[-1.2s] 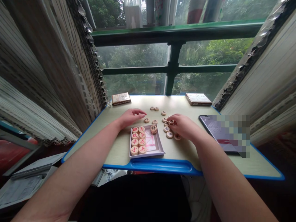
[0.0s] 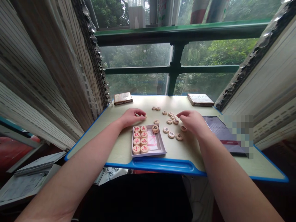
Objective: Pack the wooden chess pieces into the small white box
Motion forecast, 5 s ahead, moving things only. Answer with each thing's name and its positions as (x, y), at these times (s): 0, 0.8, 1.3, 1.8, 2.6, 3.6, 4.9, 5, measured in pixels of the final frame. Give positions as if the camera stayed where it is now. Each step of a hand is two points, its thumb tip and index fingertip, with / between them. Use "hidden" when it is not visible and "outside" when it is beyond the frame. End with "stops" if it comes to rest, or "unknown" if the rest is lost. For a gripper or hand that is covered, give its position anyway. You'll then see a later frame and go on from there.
round wooden chess piece with black character: (176, 121) (175, 122) (166, 118) (155, 130) (155, 134) stops
round wooden chess piece with black character: (173, 117) (173, 117) (173, 117) (173, 117) hidden (173, 117) (165, 119) (161, 124)
right hand: (181, 119)/(176, 117) (176, 124)/(172, 122) (165, 121)/(165, 118) (156, 136)/(154, 133) (155, 130)/(153, 127) (177, 113)/(173, 110) (165, 120)/(165, 119) (160, 126)/(160, 124)

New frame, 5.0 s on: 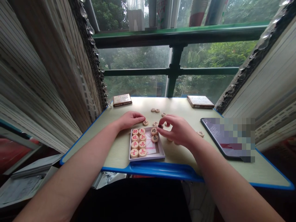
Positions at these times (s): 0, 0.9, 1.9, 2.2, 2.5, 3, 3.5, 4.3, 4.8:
round wooden chess piece with black character: (145, 123) (145, 123) (145, 123) (146, 122) (144, 121) (143, 118) (153, 130) (151, 142) (151, 144)
round wooden chess piece with black character: (160, 126) (154, 135) stops
round wooden chess piece with black character: (200, 134) (200, 134) (175, 132) (172, 132) stops
left hand: (146, 119)/(146, 120) (146, 122)/(145, 120) (145, 121)/(144, 120) (149, 124)/(149, 120) (147, 123)/(147, 120) (145, 121)/(146, 117) (152, 134)/(155, 128) (153, 148)/(157, 145) (151, 147)/(148, 147)
right hand: (158, 128)/(159, 126) (154, 138)/(153, 139) (174, 126)/(172, 125) (172, 127)/(169, 126) (173, 126)/(169, 125) (169, 126)/(168, 126) (186, 119)/(178, 116) (178, 118)/(173, 118) (177, 121)/(173, 121)

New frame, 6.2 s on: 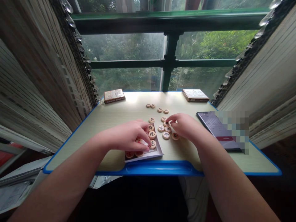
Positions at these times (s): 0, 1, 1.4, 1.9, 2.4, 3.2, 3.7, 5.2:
round wooden chess piece with black character: (166, 125) (167, 127) (165, 126) (160, 127) (154, 139) (154, 143) stops
left hand: (149, 149)/(151, 148) (146, 152)/(145, 150) (147, 134)/(142, 138) (136, 110)/(134, 112) (137, 112)/(133, 112) (136, 110)/(131, 114) (136, 110)/(131, 113) (138, 112)/(134, 117)
right hand: (173, 124)/(165, 123) (166, 123)/(169, 126) (164, 123)/(167, 126) (159, 124)/(161, 123) (153, 145)/(154, 142) (152, 145)/(154, 144) (153, 144)/(155, 143) (162, 129)/(165, 127)

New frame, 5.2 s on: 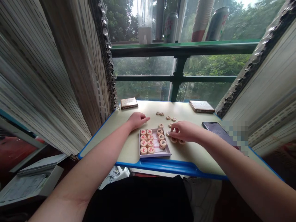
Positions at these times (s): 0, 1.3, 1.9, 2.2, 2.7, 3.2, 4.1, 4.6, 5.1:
left hand: (150, 117)/(145, 122) (146, 117)/(143, 120) (145, 118)/(142, 120) (145, 117)/(142, 120) (145, 117)/(143, 120) (145, 117)/(143, 120) (145, 118)/(143, 120) (143, 111)/(141, 115) (144, 113)/(142, 119)
right hand: (170, 133)/(172, 132) (170, 124)/(170, 125) (169, 121)/(167, 122) (172, 122)/(168, 121) (179, 118)/(173, 111) (183, 123)/(174, 115) (172, 123)/(167, 120) (175, 122)/(170, 118) (172, 130)/(166, 129)

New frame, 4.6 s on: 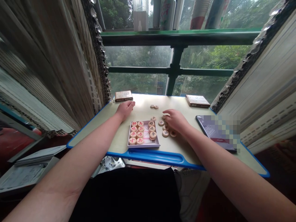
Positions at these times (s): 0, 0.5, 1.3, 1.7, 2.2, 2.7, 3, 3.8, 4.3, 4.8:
round wooden chess piece with black character: (165, 128) (165, 128) (162, 124) (163, 125) (158, 130) (154, 141) stops
left hand: (136, 104)/(135, 109) (138, 106)/(136, 112) (133, 101)/(134, 110) (131, 99)/(134, 111) (130, 99)/(134, 112) (130, 99)/(134, 112) (131, 99)/(134, 113) (133, 100)/(134, 113) stops
right hand: (168, 115)/(163, 112) (165, 123)/(158, 122) (161, 125)/(160, 124) (163, 125)/(159, 122) (157, 133)/(155, 129) (157, 142)/(155, 142) (158, 142)/(157, 143) (159, 142)/(158, 141) stops

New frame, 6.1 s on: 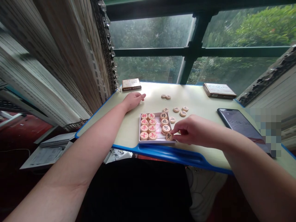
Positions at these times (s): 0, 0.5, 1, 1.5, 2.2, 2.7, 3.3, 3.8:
round wooden chess piece with black character: (169, 136) (169, 136) (166, 139) (164, 138) stops
right hand: (175, 137)/(177, 139) (172, 137)/(171, 136) (164, 134)/(172, 139) (166, 140)/(169, 139) (163, 134)/(159, 132) (164, 138)/(158, 132) (166, 133)/(159, 133) (170, 131)/(161, 134)

